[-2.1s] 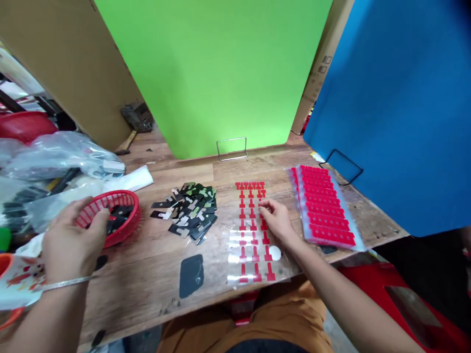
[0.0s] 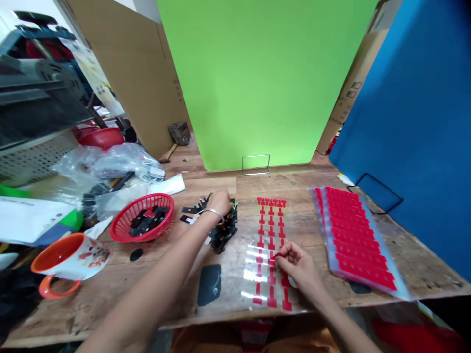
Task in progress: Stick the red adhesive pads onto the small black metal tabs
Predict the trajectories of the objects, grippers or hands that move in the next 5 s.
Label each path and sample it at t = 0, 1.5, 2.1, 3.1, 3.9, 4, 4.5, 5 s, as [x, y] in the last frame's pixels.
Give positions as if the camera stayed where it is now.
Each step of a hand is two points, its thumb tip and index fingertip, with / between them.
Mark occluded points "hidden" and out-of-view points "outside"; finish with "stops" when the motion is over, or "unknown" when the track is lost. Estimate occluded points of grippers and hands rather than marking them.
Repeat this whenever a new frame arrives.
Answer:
red adhesive pad: [277, 257] [266, 260] [268, 259] [268, 258] [266, 255] stops
left hand: [234, 205]/[232, 202] [268, 269]/[265, 258] [267, 270]/[267, 259] [268, 263]/[267, 260] stops
right hand: [277, 257]/[282, 257] [267, 261]/[271, 260] [267, 261]/[271, 260] [267, 261]/[270, 260] [272, 255]/[273, 258] [272, 255]/[273, 259] [270, 254]/[274, 257] [268, 255]/[273, 250]

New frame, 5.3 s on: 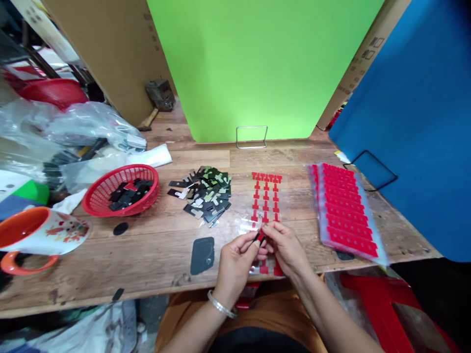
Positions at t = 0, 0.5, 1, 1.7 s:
small black metal tab: [259, 237] [122, 178] hidden hidden
left hand: [264, 242]/[263, 235] [139, 179]/[131, 169] [215, 192]/[211, 190] [232, 220]/[225, 214]
right hand: [265, 225]/[263, 235] [273, 223]/[268, 229] [270, 226]/[265, 232] [256, 229]/[251, 224]

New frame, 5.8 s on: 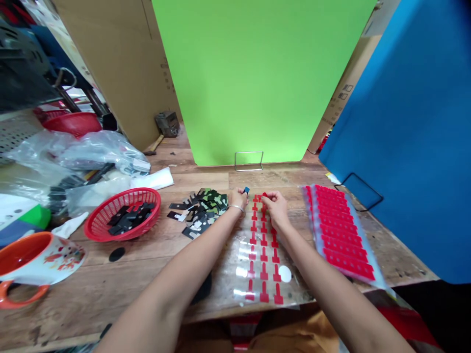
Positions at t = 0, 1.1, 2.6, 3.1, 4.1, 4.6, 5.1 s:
small black metal tab: [246, 191] [246, 249] [248, 246] [248, 248] [248, 247] [237, 254] hidden
red adhesive pad: [263, 196] [253, 246] [250, 245] [250, 244] [250, 243] [240, 247] hidden
left hand: [249, 188]/[247, 188] [251, 257]/[248, 244] [251, 251]/[248, 245] [252, 252]/[250, 245] [254, 250]/[251, 246] [237, 245]/[237, 245] [188, 228]/[190, 225]
right hand: [263, 198]/[267, 197] [250, 249]/[258, 247] [254, 247]/[254, 247] [256, 244]/[256, 245] [256, 241]/[259, 233] [251, 245]/[248, 250] [251, 241]/[248, 240]

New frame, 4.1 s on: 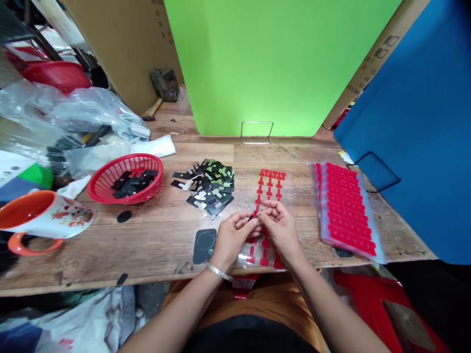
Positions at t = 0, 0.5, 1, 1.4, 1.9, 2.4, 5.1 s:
small black metal tab: [252, 217] [241, 223] hidden hidden hidden hidden hidden
red adhesive pad: [255, 214] [245, 217] hidden hidden hidden hidden hidden
small black metal tab: hidden hidden hidden hidden [231, 193] [225, 213] hidden
left hand: [260, 220]/[256, 216] [241, 215]/[241, 215] [191, 195]/[193, 192] [223, 224]/[224, 224] [221, 218]/[223, 219] [226, 215]/[230, 217] unknown
right hand: [261, 212]/[265, 204] [257, 216]/[252, 220] [256, 212]/[252, 211] [231, 192]/[228, 191] [237, 191]/[234, 197] [233, 223]/[226, 220] [273, 167]/[272, 168]

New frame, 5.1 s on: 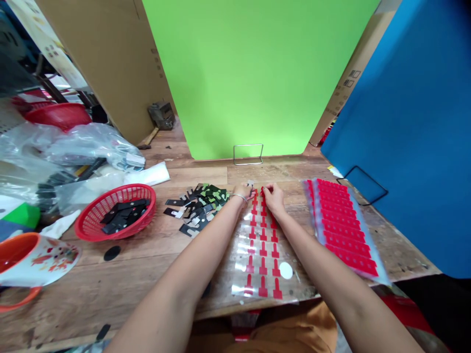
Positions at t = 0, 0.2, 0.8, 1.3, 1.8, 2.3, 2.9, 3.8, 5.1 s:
small black metal tab: hidden hidden [245, 241] [246, 250] [246, 251] [247, 250] [244, 247] [249, 248] hidden
red adhesive pad: [264, 189] [268, 188] [255, 236] [251, 245] [251, 245] [251, 245] [247, 248] [251, 242] hidden
right hand: [266, 188]/[265, 189] [269, 188]/[270, 188] [255, 242]/[261, 236] [251, 249]/[257, 245] [250, 250]/[256, 246] [251, 250]/[255, 245] [251, 253]/[250, 251] [259, 242]/[257, 244] [281, 239]/[276, 237]

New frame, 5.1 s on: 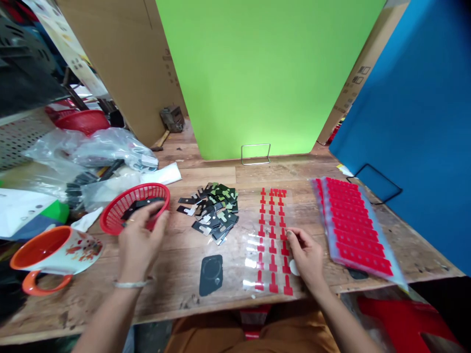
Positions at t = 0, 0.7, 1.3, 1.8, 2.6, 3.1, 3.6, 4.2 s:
small black metal tab: hidden hidden hidden hidden hidden hidden [219, 221] [238, 238]
left hand: [168, 213]/[164, 203] [209, 264]/[207, 255] [205, 263]/[207, 256] [208, 266]/[210, 257] [205, 268]/[209, 259] [228, 227]/[222, 224] [223, 223]/[218, 217] [236, 242]/[237, 240]
right hand: [291, 235]/[286, 233] [291, 234]/[287, 234] [289, 234]/[284, 235] [290, 233]/[285, 233] [284, 238]/[280, 237] [281, 240]/[277, 241] [282, 242]/[277, 244] [279, 247]/[271, 237]

